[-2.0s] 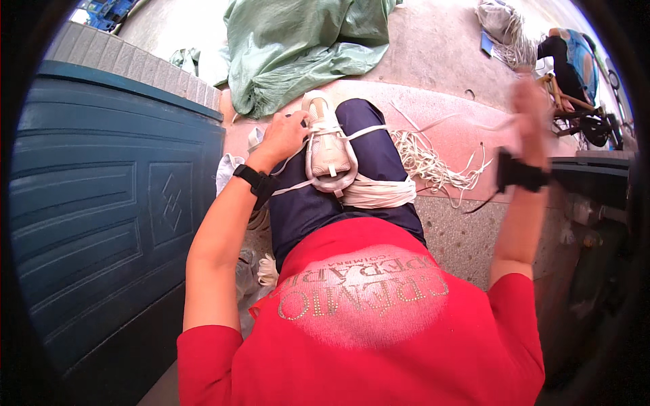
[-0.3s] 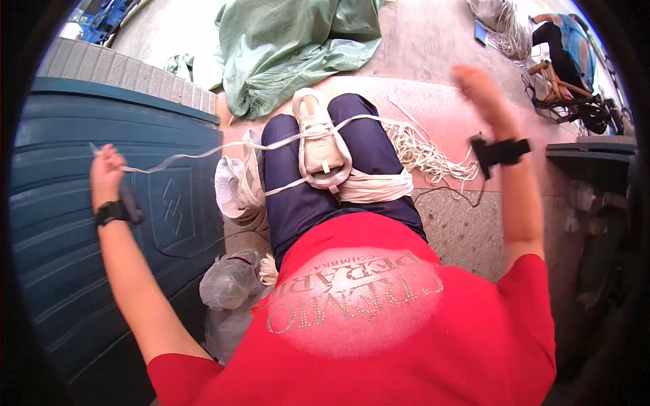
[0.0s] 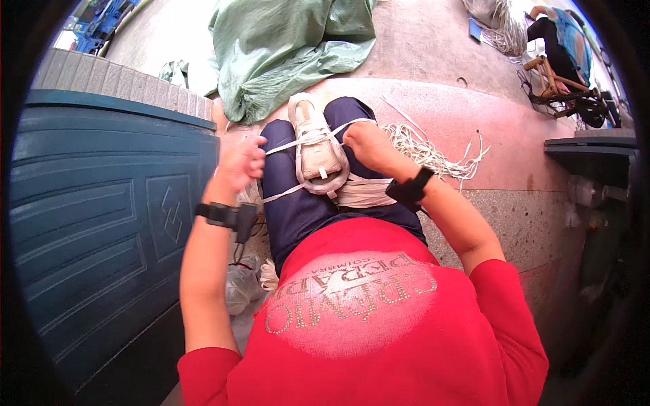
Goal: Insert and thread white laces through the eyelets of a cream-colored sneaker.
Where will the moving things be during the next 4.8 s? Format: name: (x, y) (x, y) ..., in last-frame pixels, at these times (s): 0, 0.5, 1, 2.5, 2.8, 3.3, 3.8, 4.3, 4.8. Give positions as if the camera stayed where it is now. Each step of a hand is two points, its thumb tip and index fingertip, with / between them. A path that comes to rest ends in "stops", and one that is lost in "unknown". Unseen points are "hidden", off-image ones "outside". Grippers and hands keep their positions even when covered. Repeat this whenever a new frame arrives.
white shoelace: (313, 137) (309, 140) (311, 137) (367, 123) (330, 136) (319, 135) (334, 138) (317, 136) (301, 137)
left hand: (251, 139)/(256, 144) (282, 157)/(288, 159) (295, 147)/(291, 150) (307, 137)/(310, 132) (301, 146)/(302, 142) (301, 122)/(301, 124) (301, 151)/(298, 147) (299, 153)/(298, 151) (258, 93)/(267, 93)
right hand: (346, 139)/(347, 143) (335, 134)/(337, 135) (332, 135)/(339, 134) unknown

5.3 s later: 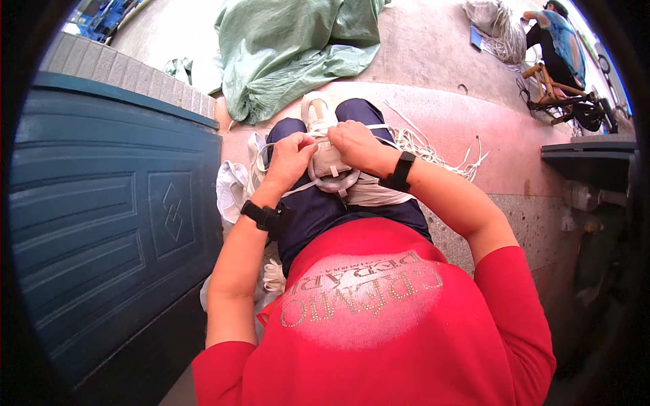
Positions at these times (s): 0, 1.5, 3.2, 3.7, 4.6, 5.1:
white shoelace: (319, 135) (328, 135) (332, 132) (329, 140) stops
left hand: (314, 147)/(313, 145) (318, 142)/(314, 145) (204, 129)/(204, 125) (191, 144)/(194, 140) (314, 128)/(307, 131) (309, 132)/(304, 137)
right hand: (340, 144)/(340, 141) (338, 145)/(336, 144) (456, 118)/(452, 113) (459, 115)/(458, 116) (348, 143)/(360, 148) (360, 149)/(362, 146)

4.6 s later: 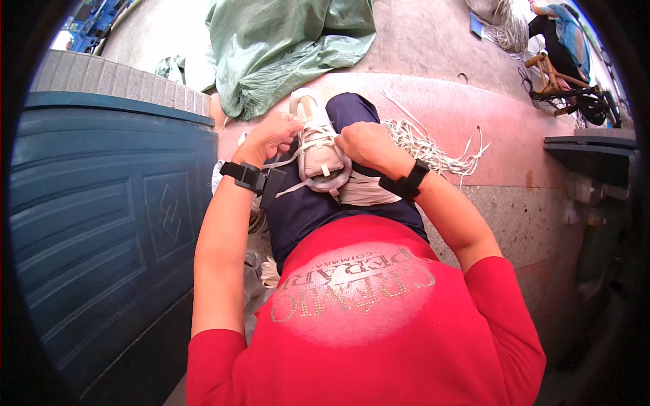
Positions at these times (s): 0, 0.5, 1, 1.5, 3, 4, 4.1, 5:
white shoelace: (317, 137) (316, 139) (317, 138) (316, 136) (319, 131) (303, 135) (300, 136) (325, 132)
left hand: (304, 125)/(297, 130) (298, 131)/(294, 135) (295, 139)/(294, 147) (291, 120)/(286, 125) (310, 131)/(308, 135) (296, 138)/(294, 140) (296, 138)/(293, 139) (321, 139)/(320, 137)
right hand: (339, 141)/(352, 144) (351, 147)/(354, 144) (341, 137)/(354, 146) (337, 144)/(350, 147) (335, 130)/(329, 118) (322, 143)/(308, 134) (321, 143)/(307, 135) (338, 135)/(335, 125)

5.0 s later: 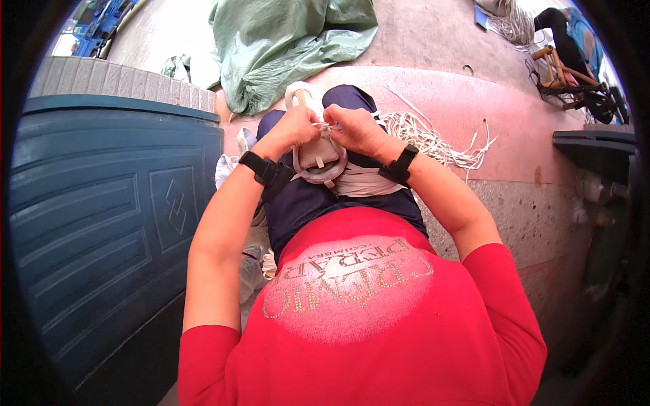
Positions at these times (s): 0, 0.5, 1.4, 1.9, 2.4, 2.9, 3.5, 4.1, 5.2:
white shoelace: (321, 126) (319, 123) (308, 133) (257, 139) (313, 131) (314, 130) (314, 127) (314, 129) (319, 119)
left hand: (318, 132)/(317, 131) (305, 128)/(306, 124) (276, 132)/(272, 125) (38, 163)/(40, 142) (288, 152)/(287, 150) (288, 144)/(288, 144) (293, 139)/(292, 140) (299, 146)/(294, 141) (325, 98)/(323, 84)
right hand: (334, 128)/(330, 118) (321, 111)/(319, 104) (319, 128)/(318, 120) (331, 119)/(337, 113) (346, 134)/(353, 141) (341, 134)/(346, 133) (339, 132)/(339, 129) (335, 137)/(344, 136) (330, 139)/(328, 136)

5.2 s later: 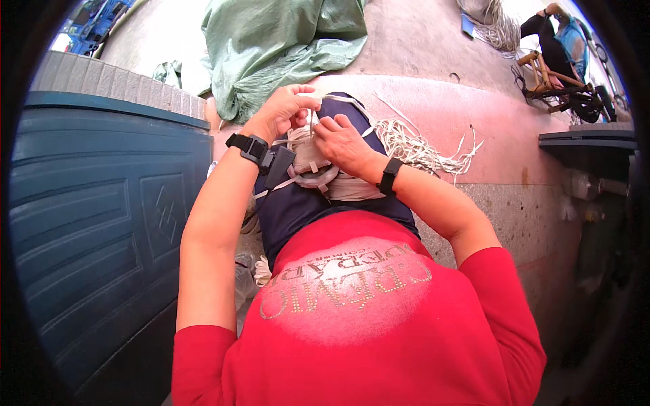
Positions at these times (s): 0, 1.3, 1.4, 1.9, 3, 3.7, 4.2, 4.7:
white shoelace: (312, 125) (346, 113) (359, 116) (329, 126) (290, 141) (304, 116) (305, 137) (305, 136)
left hand: (318, 104)/(316, 91) (331, 113)/(334, 108) (321, 110)/(325, 104) (287, 134)/(287, 128) (278, 135)/(281, 125) (222, 82)/(237, 82) (230, 131)/(234, 137) (283, 153)/(288, 157)
right hand: (323, 144)/(321, 141) (493, 4)/outside (576, 34)/outside (522, 33)/(512, 28) (306, 119)/(316, 124) outside (344, 136)/(349, 142) (329, 140)/(334, 141)

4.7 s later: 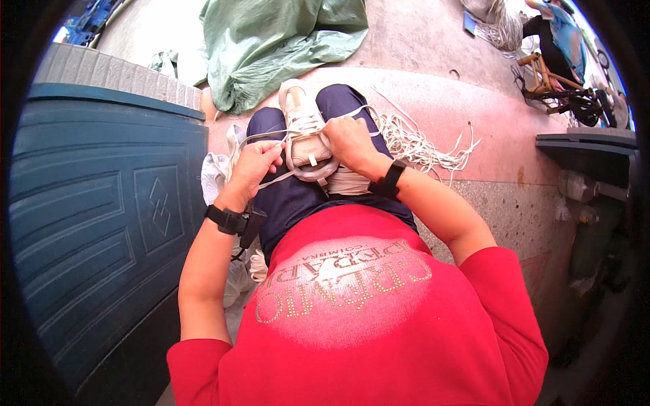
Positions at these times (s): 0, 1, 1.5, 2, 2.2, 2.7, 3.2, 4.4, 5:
white shoelace: (305, 128) (306, 127) (306, 126) (309, 123) (339, 123) (308, 128) (308, 128) (328, 119) (334, 131)
left hand: (282, 146)/(287, 149) (289, 145)/(284, 150) (297, 144)/(290, 138) (304, 119)/(300, 118) (326, 118)/(326, 117) (275, 135)/(275, 132) (275, 142)/(277, 147) (300, 108)/(303, 116) (316, 140)/(321, 139)
right hand: (329, 134)/(334, 134) (329, 131)/(338, 132) (332, 135)/(335, 134) (326, 132)/(322, 127) (499, 1)/(477, 3) (308, 168)/(313, 167) (296, 153)/(298, 152) (322, 45)/(331, 66) outside

